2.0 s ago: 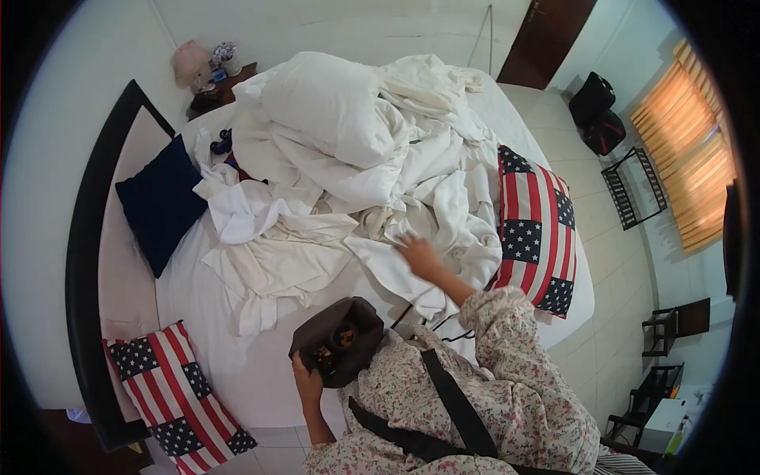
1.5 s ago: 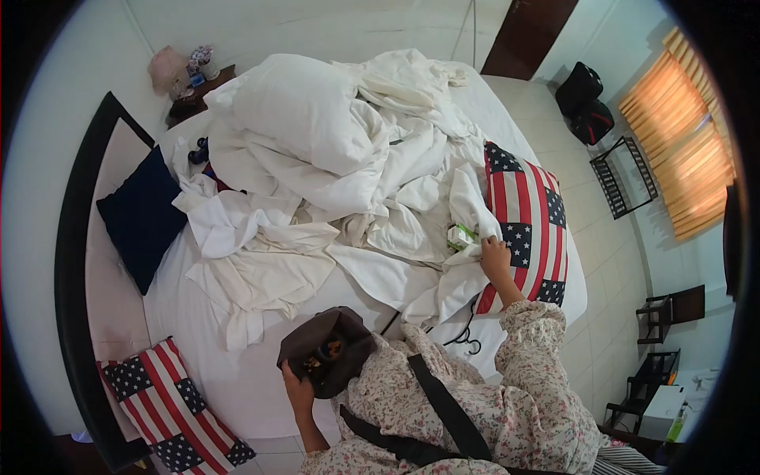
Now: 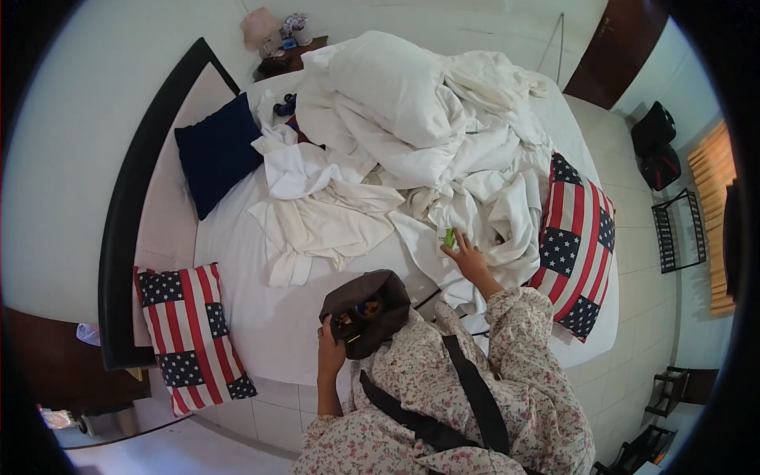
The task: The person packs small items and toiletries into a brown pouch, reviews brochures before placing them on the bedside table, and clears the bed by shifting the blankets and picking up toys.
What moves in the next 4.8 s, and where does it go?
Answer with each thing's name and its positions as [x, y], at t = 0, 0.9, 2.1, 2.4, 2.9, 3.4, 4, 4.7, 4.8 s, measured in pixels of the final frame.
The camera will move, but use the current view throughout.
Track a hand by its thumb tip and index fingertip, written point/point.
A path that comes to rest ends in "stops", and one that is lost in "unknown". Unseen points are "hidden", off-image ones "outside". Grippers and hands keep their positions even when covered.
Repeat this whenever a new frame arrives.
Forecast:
brown pouch: [365, 312] [367, 308] [365, 330] [365, 330] [365, 330] [365, 330] [365, 330] [367, 312] [364, 311]
white towel: [481, 237] [481, 237] [515, 239] [449, 282] [315, 292] [186, 286] [267, 277] stops
small green and white box: [449, 239] [449, 231] [372, 311] [370, 310] stops
left hand: [338, 342]/[329, 314] [362, 324]/[363, 307] [424, 325]/[393, 279] [421, 313]/[404, 267] [241, 418]/[166, 393] unknown
right hand: [461, 258]/[443, 245] [443, 238]/[460, 226] [494, 259]/[503, 243] [434, 417]/[428, 399] [430, 337]/[460, 292] [431, 339]/[441, 314] [426, 341]/[426, 322] [511, 251]/[522, 242] [526, 242]/[541, 232]

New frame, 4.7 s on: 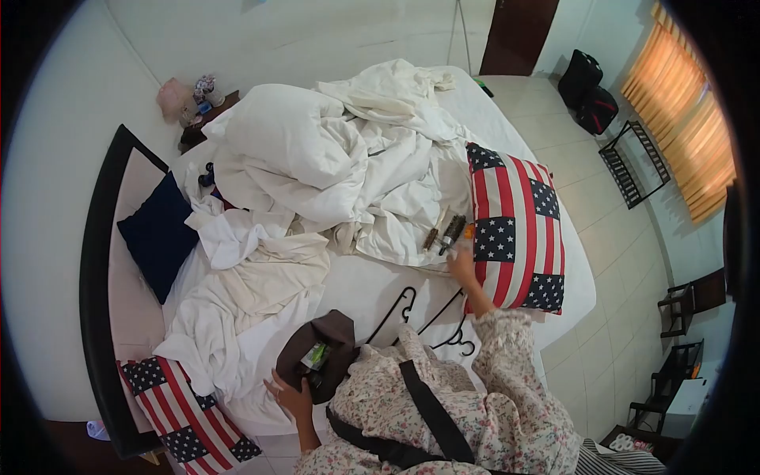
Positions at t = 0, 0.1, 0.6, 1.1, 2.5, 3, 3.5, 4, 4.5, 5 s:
brown pouch: [317, 356] [317, 355] [318, 353] [318, 356] [339, 340] [338, 344] [339, 348] [345, 300] [352, 280] [347, 282]
American flag pillow: [515, 229] [515, 228] [544, 218] [562, 229] [555, 268] stops
small orange item: [469, 232] [469, 232] [469, 232] [469, 232] hidden [455, 278] [322, 347] [331, 292] hidden hidden
left hand: [303, 380]/[271, 371] [306, 391]/[274, 382] [305, 388]/[271, 382] [311, 391]/[285, 392] [346, 382]/[336, 375] [322, 368]/[298, 359] [313, 349]/[309, 352] [309, 310]/[306, 307] [338, 318]/[327, 295] [340, 320]/[328, 301]
right hand: [447, 256]/[457, 243] [461, 241]/[475, 226] [547, 241]/[565, 220] [591, 263]/[589, 261] [464, 229]/[472, 213] [454, 284]/[457, 281] [347, 338]/[347, 326] [376, 279]/[369, 271] [429, 251]/[426, 242] [415, 251]/[420, 232]

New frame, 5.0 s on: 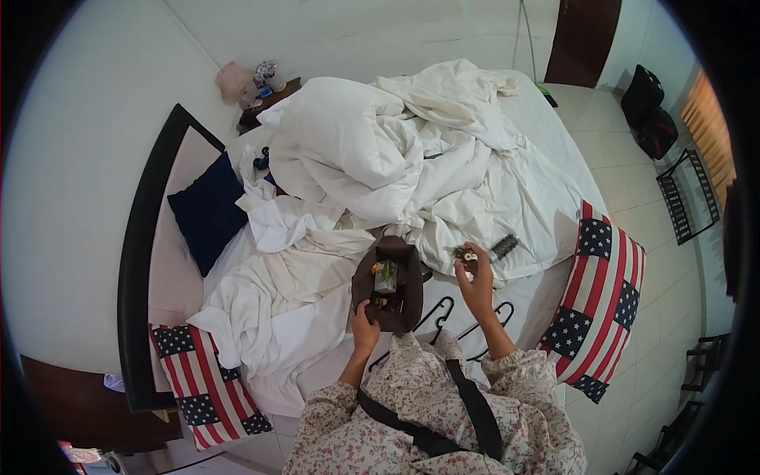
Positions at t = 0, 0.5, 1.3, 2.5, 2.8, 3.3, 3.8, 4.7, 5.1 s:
brown pouch: [387, 284] [391, 280] [391, 284] [393, 282] [389, 283] [388, 282] [390, 287] [375, 351] [372, 355]
wooden hairbrush: [465, 255] [405, 272] [397, 281] stops
black round hairbrush: [503, 247] [503, 247] [500, 255] [232, 344] stops
small blue toiletry container: [433, 156] [433, 156] [433, 156] [434, 153] [437, 155] [428, 193] [411, 258] [374, 353] [374, 353]
left hand: [374, 320]/[366, 300] [377, 322]/[362, 295] [379, 325]/[364, 300] [374, 327]/[362, 301] [371, 328]/[359, 303] [370, 326]/[359, 302] [375, 330]/[362, 305] [377, 395]/[358, 372] [377, 399]/[357, 376]
right hand: [458, 266]/[465, 247] [405, 317]/[393, 299] [494, 266]/[491, 251] [435, 163]/[435, 155] [421, 172]/[420, 159] [428, 177]/[431, 174] [402, 261]/[405, 253] [399, 341]/[403, 334] [396, 370]/[405, 367]

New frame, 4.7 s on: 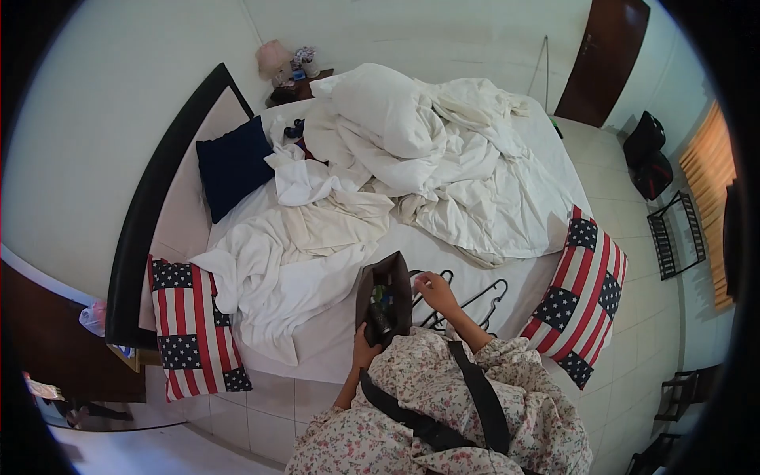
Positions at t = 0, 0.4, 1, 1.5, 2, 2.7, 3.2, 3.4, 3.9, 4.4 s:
brown pouch: [384, 300] [382, 305] [408, 311] [347, 293] [217, 256] [239, 256] [241, 256] [241, 259] [236, 255] [235, 239]
small white cloth: [303, 179] [303, 179] [303, 179] [303, 179] [303, 179] [299, 181] [350, 229] [396, 209] [487, 231] [445, 258]
left hand: [379, 345]/[363, 321] [378, 351]/[361, 325] [372, 324]/[374, 302] [319, 307]/[318, 283] [213, 285]/[205, 262] [235, 294]/[224, 280] [237, 293]/[225, 280] [239, 293]/[225, 280] [244, 294]/[223, 277] [250, 280]/[236, 261]
right hand: [414, 281]/[416, 278] [401, 321]/[409, 321] [435, 336]/[436, 337] [387, 311]/[387, 306] [255, 266]/[261, 267] [320, 201]/[316, 184] [377, 244]/[383, 242] [450, 211]/[455, 209] [473, 243]/[485, 243] [357, 246]/[368, 238]

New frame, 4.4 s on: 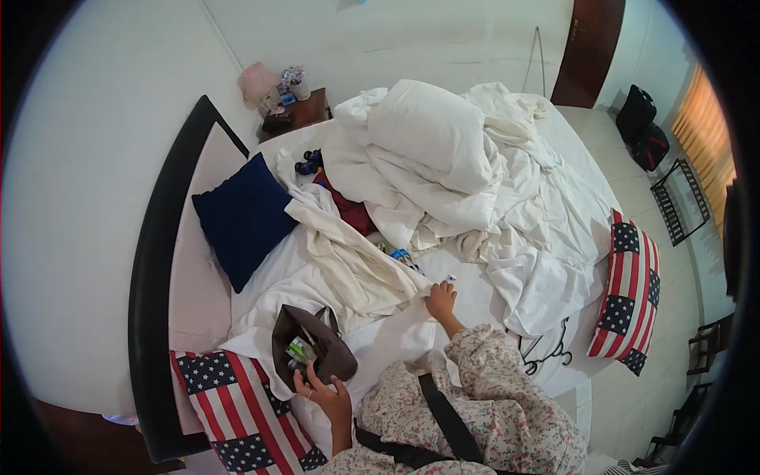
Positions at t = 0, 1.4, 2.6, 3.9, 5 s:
brown pouch: [311, 347] [314, 363] [300, 348] [315, 357] [319, 358]
cream cloth: [359, 264] [525, 284] [577, 262] stops
blue and green brochures: [400, 256] [400, 256] [400, 256] [385, 272] [368, 274]
left hand: [332, 380]/[310, 365] [400, 397]/[410, 371] [343, 374]/[336, 368] [364, 381]/[361, 377] [358, 381]/[356, 373]
right hand: [426, 299]/[435, 287] [573, 282]/[580, 263] [467, 286]/[468, 280] [410, 285]/[424, 268] [377, 274]/[380, 282]

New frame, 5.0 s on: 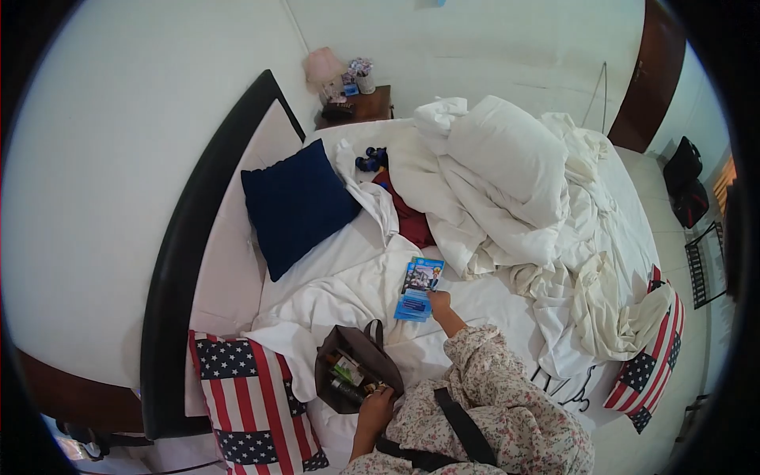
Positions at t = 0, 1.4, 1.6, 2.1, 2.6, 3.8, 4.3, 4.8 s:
blue and green brochures: [418, 289] [511, 449] [542, 464] outside hidden hidden hidden hidden
left hand: [393, 400]/[392, 391] outside/[491, 461] outside/[521, 470] outside unknown
right hand: [424, 289]/[426, 297] [532, 470]/[533, 463] outside outside unknown

